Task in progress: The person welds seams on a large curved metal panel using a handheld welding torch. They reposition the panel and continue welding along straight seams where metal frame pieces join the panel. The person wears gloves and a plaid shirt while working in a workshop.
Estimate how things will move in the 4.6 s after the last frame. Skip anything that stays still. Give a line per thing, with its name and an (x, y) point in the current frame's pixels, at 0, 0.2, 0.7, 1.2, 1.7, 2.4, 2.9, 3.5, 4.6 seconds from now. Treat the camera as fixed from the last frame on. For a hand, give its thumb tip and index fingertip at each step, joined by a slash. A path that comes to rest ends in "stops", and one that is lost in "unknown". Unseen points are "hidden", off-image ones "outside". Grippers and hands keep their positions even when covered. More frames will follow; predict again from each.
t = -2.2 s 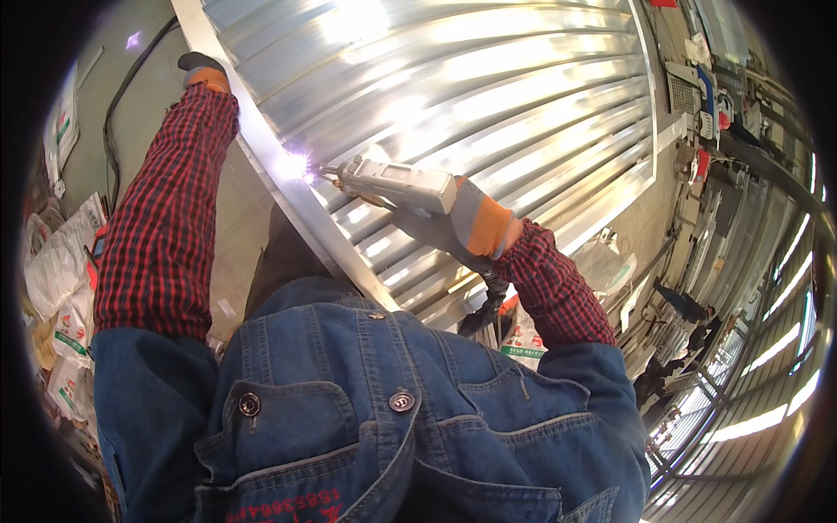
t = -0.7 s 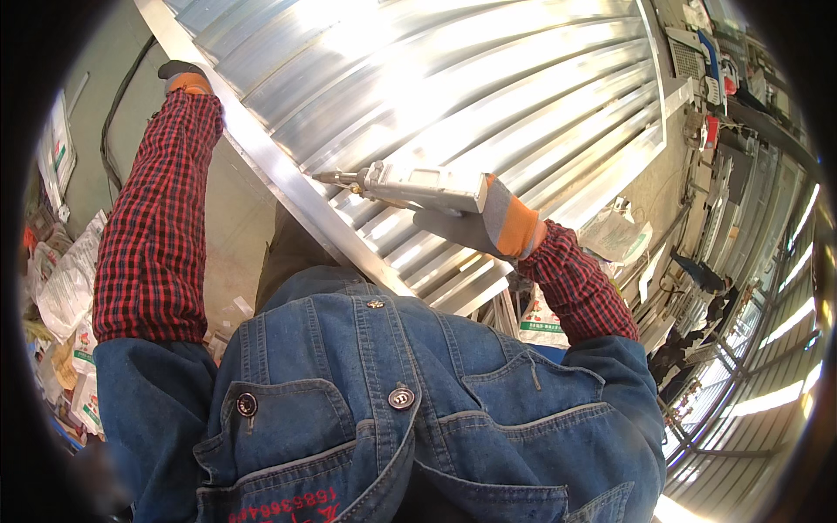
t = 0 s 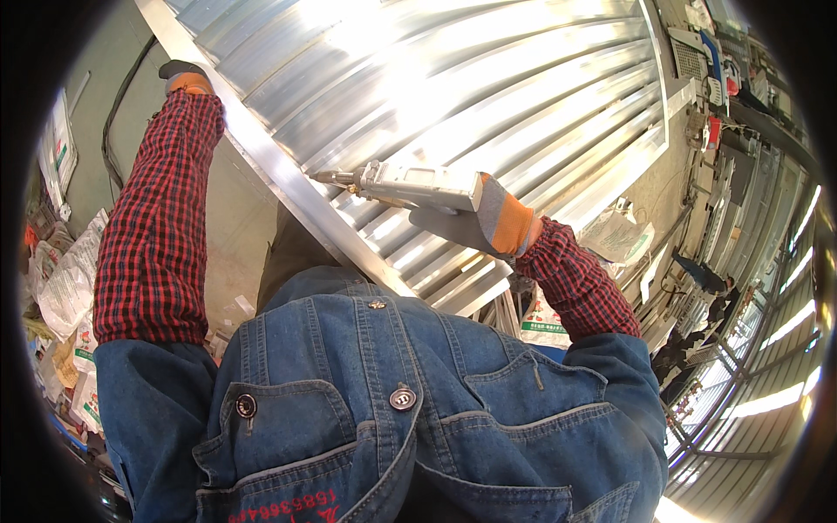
silver handheld welding torch: (411, 186) (410, 186) (411, 186) (414, 188) (415, 191) (416, 192) (417, 194) (465, 221) (585, 408)
left hand: (174, 106)/(170, 96) (178, 102)/(174, 91) (188, 96)/(189, 82) (192, 92)/(190, 80) (190, 91)/(189, 79) (197, 90)/(191, 81) (200, 105)/(197, 94) (202, 95)/(207, 81) (284, 267)/(276, 273)
right hand: (419, 222)/(408, 189) (416, 220)/(402, 186) (419, 222)/(406, 189) (419, 224)/(404, 193) (421, 225)/(410, 199) (421, 228)/(411, 201) (425, 231)/(413, 202) (466, 264)/(468, 226) (562, 410)/(566, 405)

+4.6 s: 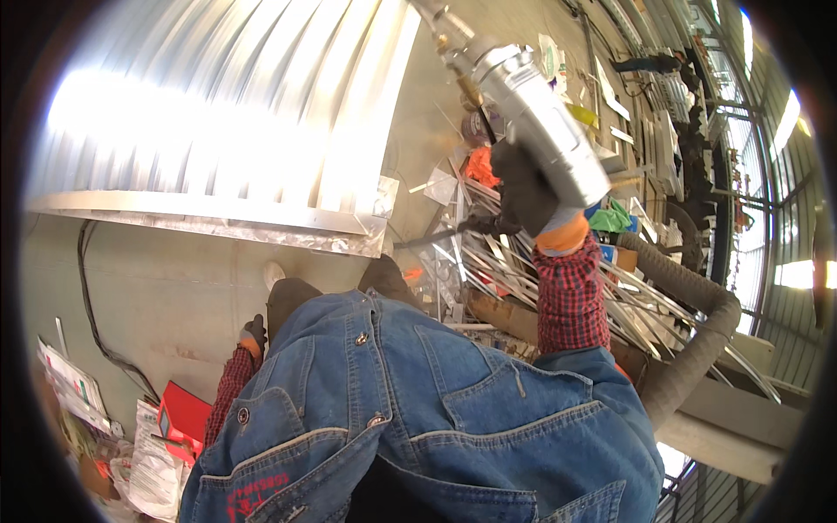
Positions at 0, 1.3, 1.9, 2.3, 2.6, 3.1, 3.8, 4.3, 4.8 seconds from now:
silver handheld welding torch: (526, 115) (643, 80) (415, 0) outside outside (261, 81) (236, 151) (232, 152) (231, 156)
black sleeved torch cable: (481, 225) (466, 198) (413, 195) (437, 202) (424, 189) (383, 159) (332, 161) stops
left hand: (259, 313)/(262, 325) (372, 279)/(369, 277) (391, 388)/(379, 395) (471, 424)/(449, 428) (449, 306)/(435, 319) (396, 199)/(360, 210) (367, 160)/(343, 176) (359, 164)/(344, 171) (356, 161)/(344, 168)
right hand: (501, 146)/(501, 137) (648, 85)/(621, 73) outside/(409, 6) outside outside/(344, 7) (270, 101)/(276, 114) (257, 168)/(260, 173) (252, 168)/(257, 174) (250, 172)/(255, 176)

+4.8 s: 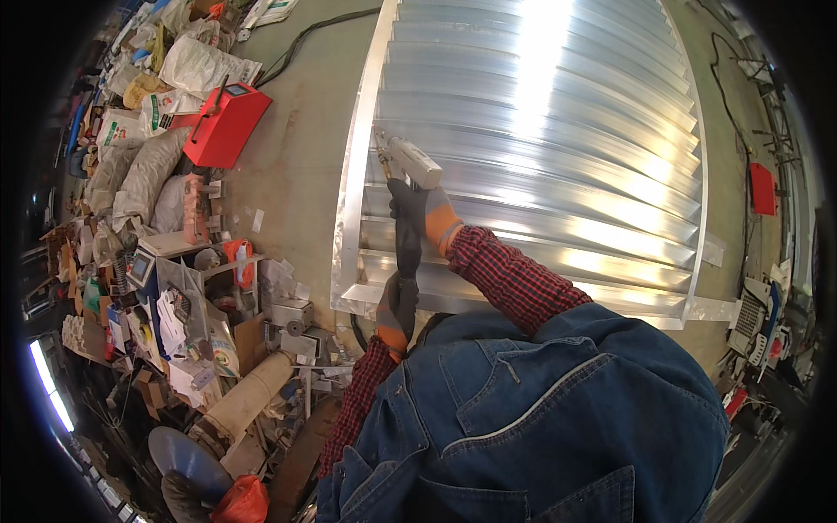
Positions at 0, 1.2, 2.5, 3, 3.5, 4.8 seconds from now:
silver handheld welding torch: (409, 162) (410, 161) (409, 162) (411, 155) (410, 140) (409, 192)
black sleeved torch cable: (408, 255) (410, 255) (417, 262) (426, 257) (433, 244) (415, 287)
left hand: (410, 283)/(409, 272) (409, 282)/(414, 273) (425, 304)/(427, 289) (435, 301)/(434, 276) (442, 285)/(446, 268) (420, 308)/(420, 297)
right hand: (391, 184)/(394, 189) (391, 180)/(393, 188) (392, 183)/(394, 190) (394, 171)/(394, 180) (391, 159)/(393, 168) (392, 215)/(393, 216)

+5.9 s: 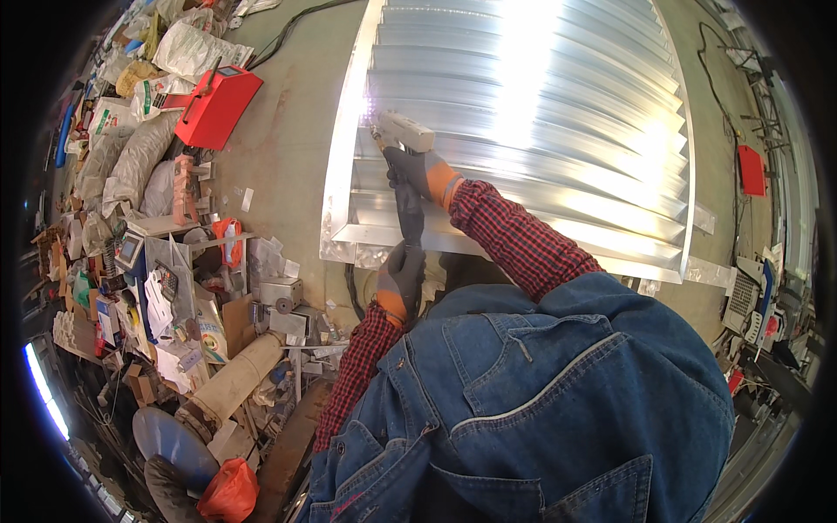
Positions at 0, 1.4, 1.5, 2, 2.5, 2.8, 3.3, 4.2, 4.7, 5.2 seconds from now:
silver handheld welding torch: (402, 132) (406, 119) (407, 115) (409, 128) (403, 165) (398, 165) (397, 166) stops
black sleeved torch cable: (412, 228) (433, 214) (436, 211) (425, 225) (408, 258) (404, 257) (403, 258) (405, 258) (408, 262) (411, 265)
left hand: (418, 250)/(422, 245) (443, 256)/(448, 246) (446, 252)/(453, 242) (433, 255)/(438, 256) (412, 281)/(416, 282) (409, 277)/(415, 281) (409, 279)/(413, 282) (414, 280)/(417, 280) (414, 283)/(419, 284) (418, 287)/(423, 294)
right hand: (387, 152)/(387, 159) (394, 135)/(393, 145) (394, 130)/(394, 142) (395, 149)/(393, 158) (385, 188)/(387, 189) (382, 188)/(384, 190) (382, 188)/(383, 193) stops

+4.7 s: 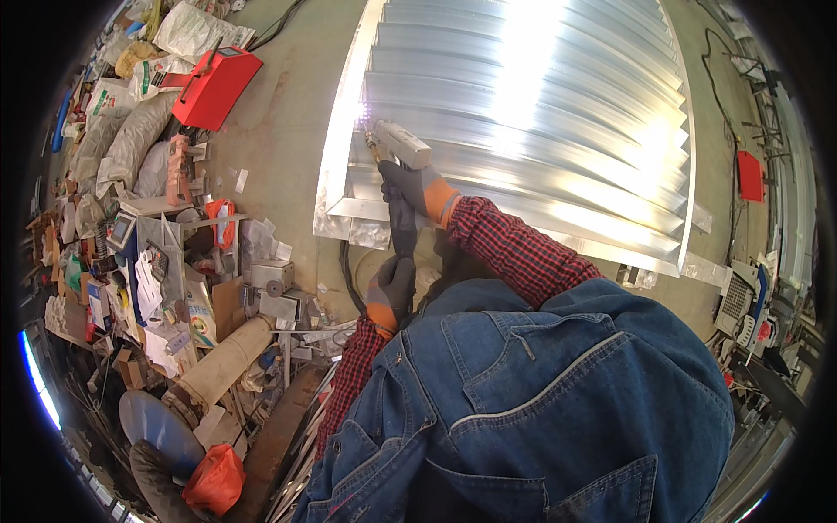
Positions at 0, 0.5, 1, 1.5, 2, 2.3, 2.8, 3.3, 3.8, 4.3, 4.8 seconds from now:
silver handheld welding torch: (399, 145) (399, 146) (399, 142) (400, 133) (402, 117) (410, 154) (397, 178) stops
black sleeved torch cable: (404, 239) (407, 242) (414, 240) (428, 227) (440, 213) (417, 251) (400, 269) stops
left hand: (409, 261)/(414, 263) (414, 265)/(418, 273) (423, 274)/(428, 271) (439, 271)/(443, 260) (456, 257)/(455, 248) (423, 278)/(428, 280) (402, 292)/(404, 289) (403, 291)/(404, 286) (404, 290)/(404, 284) (403, 289)/(407, 288) (405, 292)/(409, 290)
right hand: (382, 165)/(384, 176) (382, 167)/(384, 175) (384, 164)/(384, 171) (388, 150)/(389, 161) (391, 138)/(390, 144) (391, 175)/(390, 179) (379, 202)/(381, 203) stops

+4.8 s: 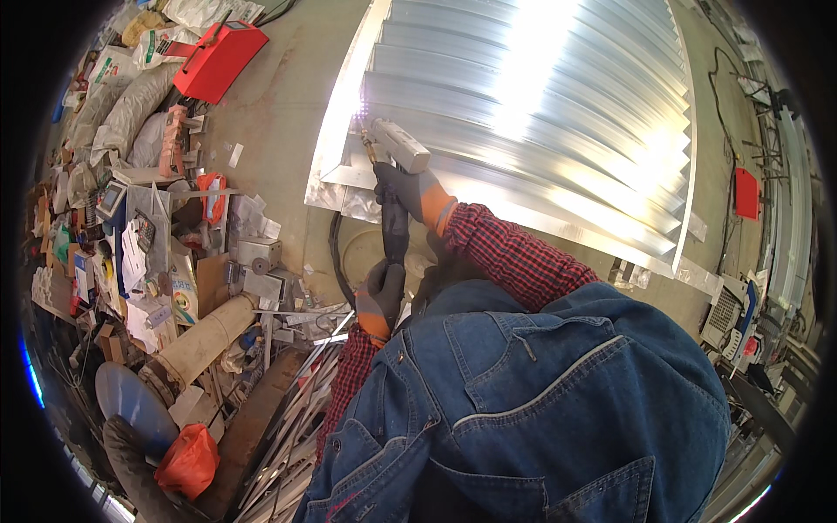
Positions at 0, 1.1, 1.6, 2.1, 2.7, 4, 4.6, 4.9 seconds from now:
silver handheld welding torch: (398, 146) (395, 149) (394, 139) (393, 134) (394, 185) stops
black sleeved torch cable: (395, 243) (400, 248) (411, 241) (416, 233) (403, 273) stops
left hand: (396, 267)/(400, 267) (406, 278)/(409, 278) (422, 280)/(422, 275) (429, 272)/(427, 267) (411, 299)/(405, 296) (398, 295)/(393, 291) (401, 298)/(397, 294) (403, 300)/(399, 295)
right hand: (378, 168)/(378, 175) (379, 171)/(376, 166) (381, 161)/(378, 172) (378, 156)/(376, 169) (378, 214)/(379, 211) (373, 206)/(373, 202) stops

